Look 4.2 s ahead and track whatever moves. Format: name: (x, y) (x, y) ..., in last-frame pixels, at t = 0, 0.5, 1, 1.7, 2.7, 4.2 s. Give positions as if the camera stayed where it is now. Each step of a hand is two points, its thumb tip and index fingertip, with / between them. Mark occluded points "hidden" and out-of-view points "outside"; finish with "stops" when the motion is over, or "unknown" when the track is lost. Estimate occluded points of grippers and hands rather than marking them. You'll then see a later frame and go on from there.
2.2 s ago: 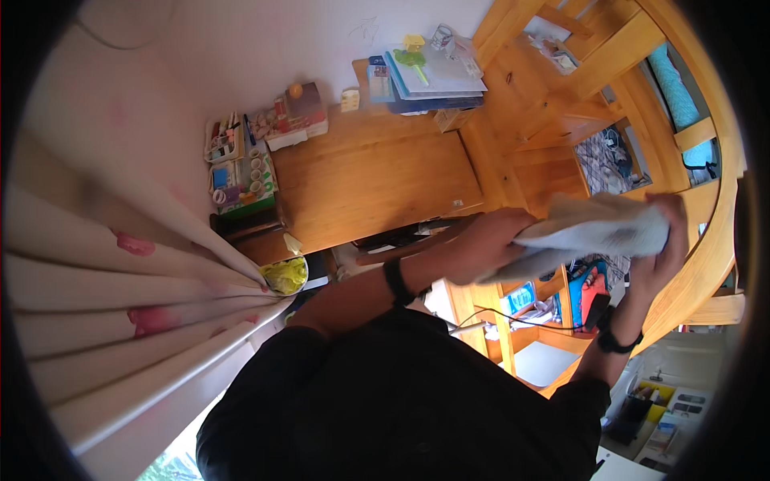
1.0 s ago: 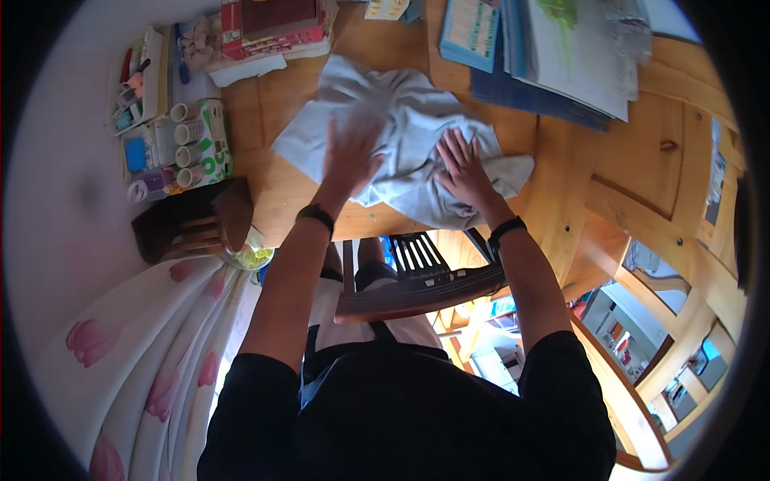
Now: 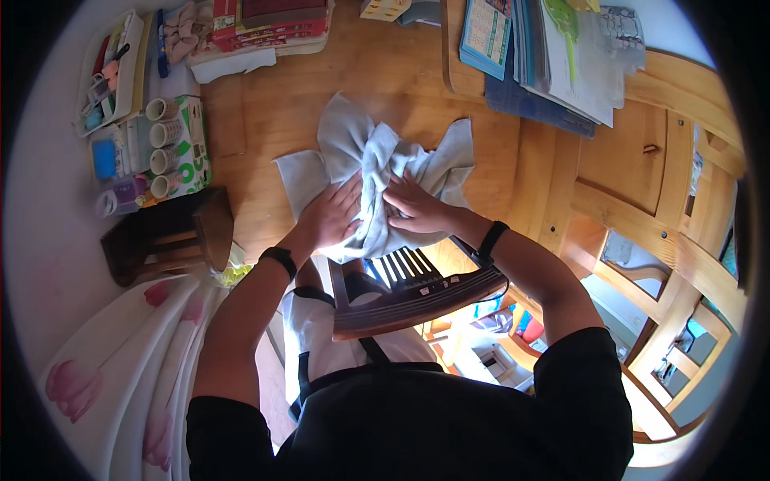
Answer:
light grey cloth: (375, 180) (411, 126) (418, 127) (396, 137) (337, 165) (317, 191)
left hand: (360, 216)/(361, 187) (411, 141)/(407, 105) (418, 133)/(413, 104) (399, 155)/(400, 125) (338, 204)/(324, 193) (316, 247)/(289, 210)
right hand: (391, 217)/(376, 186) (438, 126)/(440, 106) (443, 140)/(444, 112) (426, 168)/(421, 131) (357, 198)/(345, 170) (349, 244)/(327, 227)

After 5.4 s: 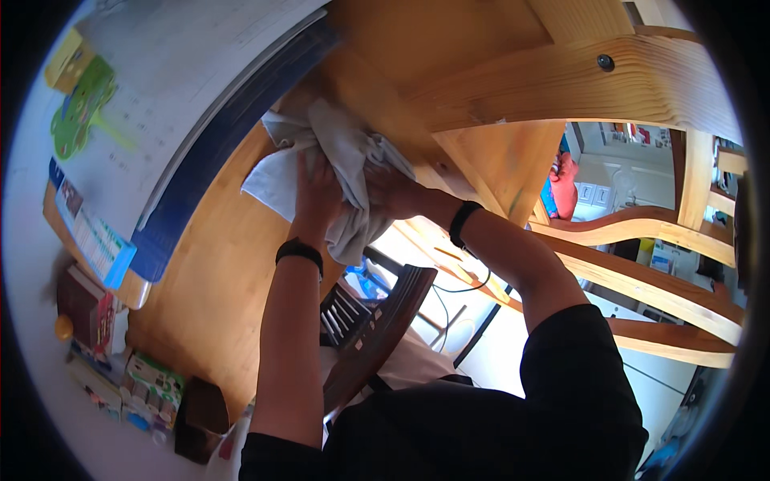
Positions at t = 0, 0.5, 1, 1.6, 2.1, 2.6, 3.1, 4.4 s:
light grey cloth: (337, 168) (338, 159) (313, 235) (420, 247) (519, 388) (442, 396) (495, 408) (505, 411)
left hand: (352, 200)/(346, 155) (354, 176)/(351, 138) (282, 277)/(288, 248) (441, 228)/(421, 198) (503, 404)/(498, 388) (471, 385)/(471, 368) outside/(589, 453) (512, 424)/(513, 403)
right hand: (372, 207)/(356, 181) (358, 193)/(346, 159) (425, 226)/(413, 209) (473, 374)/(471, 364) (427, 388)/(426, 383) (409, 393)/(405, 388) (420, 401)/(415, 395) (482, 417)/(489, 411)

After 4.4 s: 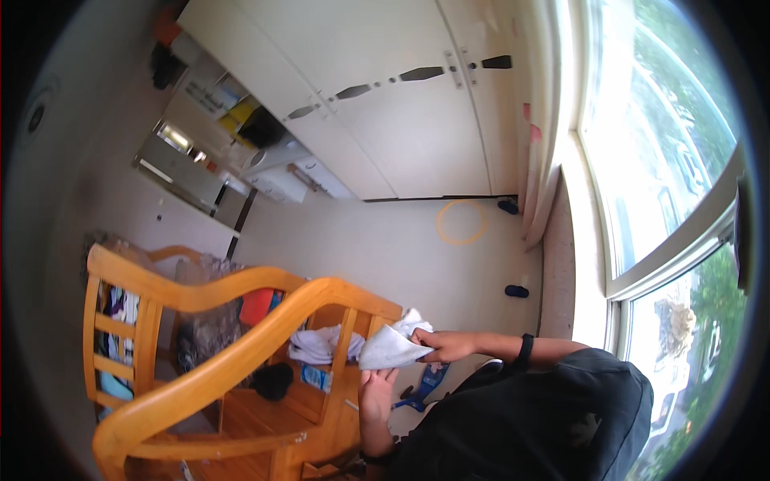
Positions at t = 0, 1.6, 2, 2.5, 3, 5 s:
light grey cloth: (393, 344) hidden hidden (317, 231) (337, 238) (502, 284)
left hand: (377, 371)/(376, 344) (370, 264)/(365, 270) (325, 252)/(322, 261) (292, 245)/(290, 254) (313, 232)/(313, 242) (495, 307)/(498, 297)
right hand: (422, 358)/(416, 342) (450, 209)/(456, 210) (380, 217)/(383, 214) (344, 219)/(348, 215) (338, 229)/(339, 230) (376, 313)/(379, 310)

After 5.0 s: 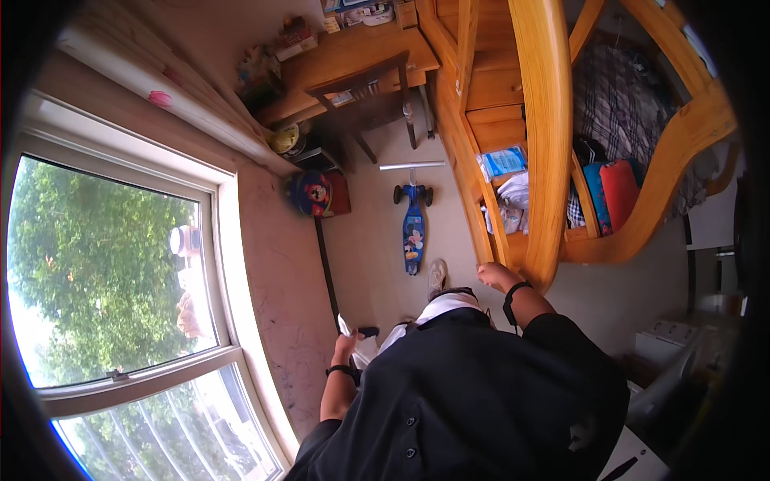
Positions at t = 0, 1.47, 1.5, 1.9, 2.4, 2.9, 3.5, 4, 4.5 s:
light grey cloth: (359, 346) (357, 317) (356, 314) (290, 229) (372, 297) (374, 317) (152, 251) (351, 225) (381, 320)
left hand: (357, 324)/(361, 333) (347, 287)/(354, 293) (341, 280)/(348, 286) (264, 239)/(283, 222) (382, 319)/(385, 328) (369, 292)/(375, 295) (133, 304)/(132, 251) (387, 300)/(388, 301) (386, 303)/(391, 311)
right hand: (481, 273)/(481, 277) (463, 332)/(463, 330) stops

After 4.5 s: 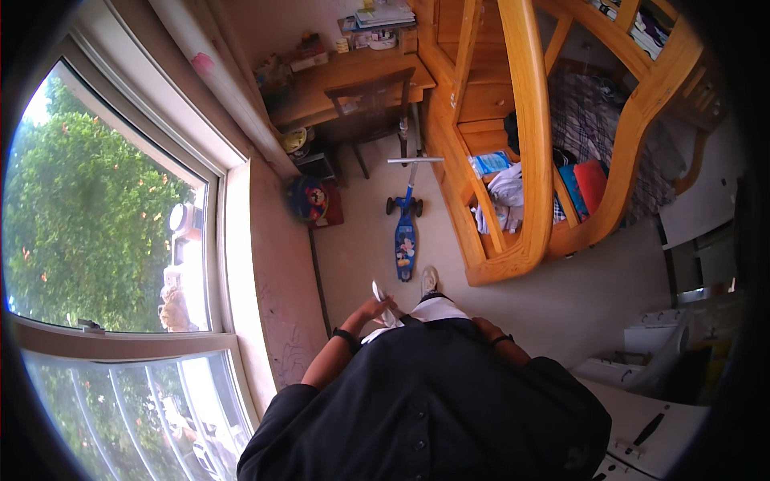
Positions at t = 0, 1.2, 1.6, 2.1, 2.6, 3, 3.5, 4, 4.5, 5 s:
light grey cloth: (386, 310) (387, 313) (373, 284) (311, 145) (380, 306) (320, 157) (373, 229) (373, 245) (371, 214) (396, 299)
left hand: (392, 291)/(395, 302) (390, 291)/(394, 303) (360, 240)/(362, 246) (294, 164)/(315, 151) (377, 274)/(382, 285) (296, 138)/(320, 134) (387, 291)/(391, 301) (352, 177)/(370, 183) (390, 276)/(389, 279) (400, 275)/(406, 284)

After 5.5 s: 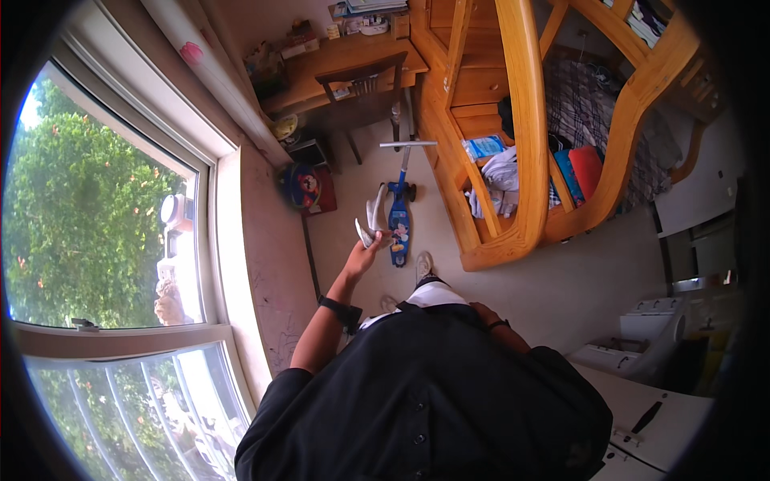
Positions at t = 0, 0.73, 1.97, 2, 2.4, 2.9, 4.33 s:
light grey cloth: (374, 216) (386, 291) (376, 295) (373, 294) (360, 277) (359, 273) (378, 175)
left hand: (380, 230)/(390, 232) (391, 267)/(396, 278) (374, 267)/(379, 276) (371, 265)/(377, 275) (349, 260)/(357, 270) (343, 255)/(350, 263) (355, 151)/(363, 159)
right hand: (465, 307)/(463, 306) (469, 305)/(466, 305) (470, 304)/(467, 302) (470, 303)/(467, 301) (468, 294)/(468, 290) (472, 241)/(471, 245) (528, 129)/(556, 116)

